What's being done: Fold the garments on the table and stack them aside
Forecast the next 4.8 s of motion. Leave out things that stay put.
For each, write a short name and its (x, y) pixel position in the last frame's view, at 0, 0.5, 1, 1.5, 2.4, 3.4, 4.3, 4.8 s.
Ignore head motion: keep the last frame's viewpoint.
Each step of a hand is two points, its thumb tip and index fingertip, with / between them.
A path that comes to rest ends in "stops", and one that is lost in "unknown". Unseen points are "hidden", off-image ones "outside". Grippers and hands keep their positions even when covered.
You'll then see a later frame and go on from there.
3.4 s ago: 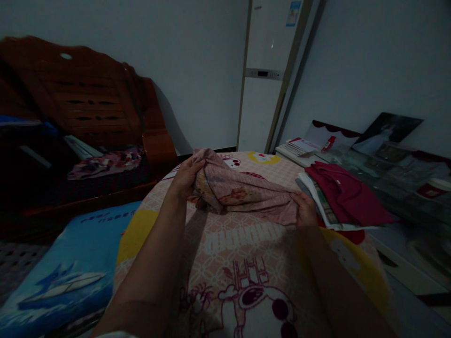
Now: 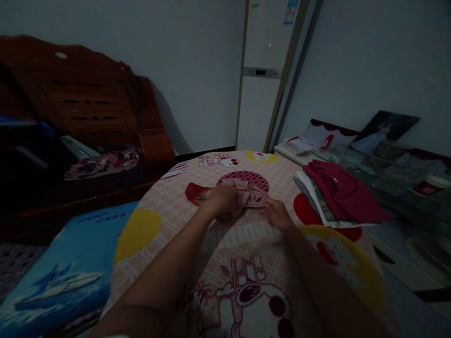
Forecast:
pink and red floral shirt: (240, 197) (239, 188) (240, 186) (241, 197) (241, 206) (236, 216) (233, 204) (235, 203)
left hand: (234, 207)/(236, 204) (190, 165)/(190, 161) (212, 180)/(202, 169) (229, 182)/(232, 181) (202, 179)/(199, 185) (207, 174)/(203, 173) (199, 181)/(200, 170) (201, 178)/(204, 174)
right hand: (262, 205)/(259, 207) (303, 190)/(302, 191) (279, 195)/(283, 182) (259, 208)/(257, 194) (303, 200)/(300, 205) (274, 186)/(274, 188) (265, 181)/(261, 168) (285, 208)/(280, 205)

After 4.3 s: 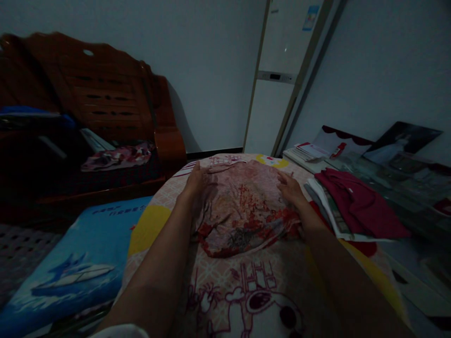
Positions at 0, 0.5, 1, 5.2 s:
pink and red floral shirt: (243, 207) (246, 207) (241, 197) (249, 212)
left hand: (211, 181)/(212, 171) (213, 179)/(216, 175) (277, 238)/(274, 231) unknown
right hand: (277, 186)/(273, 172) (297, 215)/(291, 211) (301, 214)/(297, 213) (328, 251)/(323, 236)

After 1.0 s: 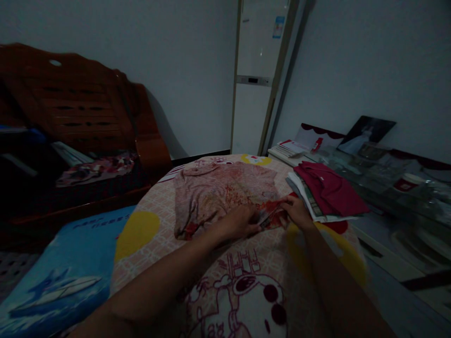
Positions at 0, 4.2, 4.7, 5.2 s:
pink and red floral shirt: (225, 195) (234, 209) (235, 220) (236, 224)
right hand: (281, 204)/(278, 204) (306, 234)/(301, 222) (310, 243)/(306, 236) (318, 237)/(318, 235)

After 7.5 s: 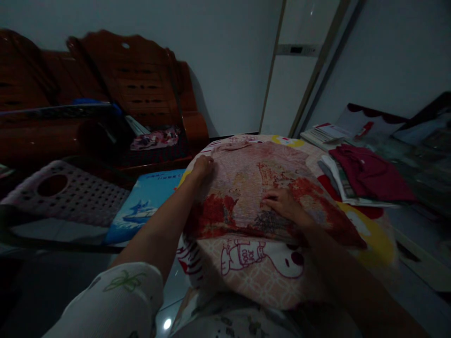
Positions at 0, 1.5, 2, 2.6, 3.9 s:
pink and red floral shirt: (261, 189) (263, 191) (263, 192) (267, 196) (272, 195)
left hand: (211, 165)/(214, 163) (255, 233)/(254, 231) (243, 245)/(249, 246) (218, 194)/(218, 195) (227, 199)/(226, 204)
right hand: (265, 200)/(262, 203) (271, 244)/(275, 237) (289, 244)/(282, 244) (275, 230)/(281, 238) (226, 205)/(231, 213)

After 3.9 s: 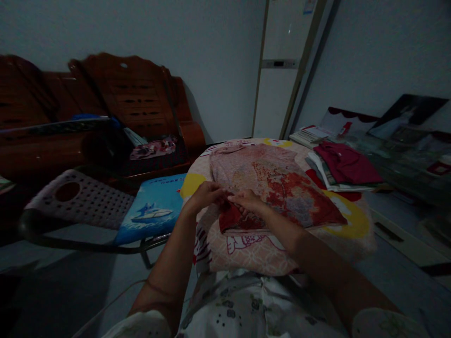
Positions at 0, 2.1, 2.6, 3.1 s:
left hand: (228, 192)/(227, 197) (246, 150)/(247, 151) (245, 164)/(246, 161) (262, 173)/(263, 168)
right hand: (227, 198)/(232, 205) (265, 222)/(264, 218) (264, 216)/(267, 212) (272, 200)/(272, 203)

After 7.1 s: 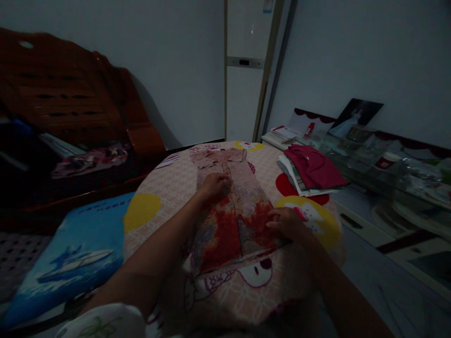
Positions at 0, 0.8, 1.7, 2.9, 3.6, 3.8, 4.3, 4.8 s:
pink and red floral shirt: (231, 204) (232, 203) (231, 204) (227, 181) (227, 190) (231, 201) (232, 211) (227, 210)
left hand: (226, 183)/(230, 181) (223, 189)/(228, 186) (224, 192)/(226, 190) (213, 190)/(219, 184) (216, 224)/(219, 230) (220, 238)/(225, 240) (188, 167)/(189, 165) (198, 170)/(196, 171)
right hand: (270, 223)/(267, 219) (267, 227)/(270, 230) (276, 235)/(277, 241) (258, 184)/(253, 179) (260, 215)/(265, 220) (269, 232)/(269, 237) (237, 187)/(239, 192) (224, 171)/(219, 174)

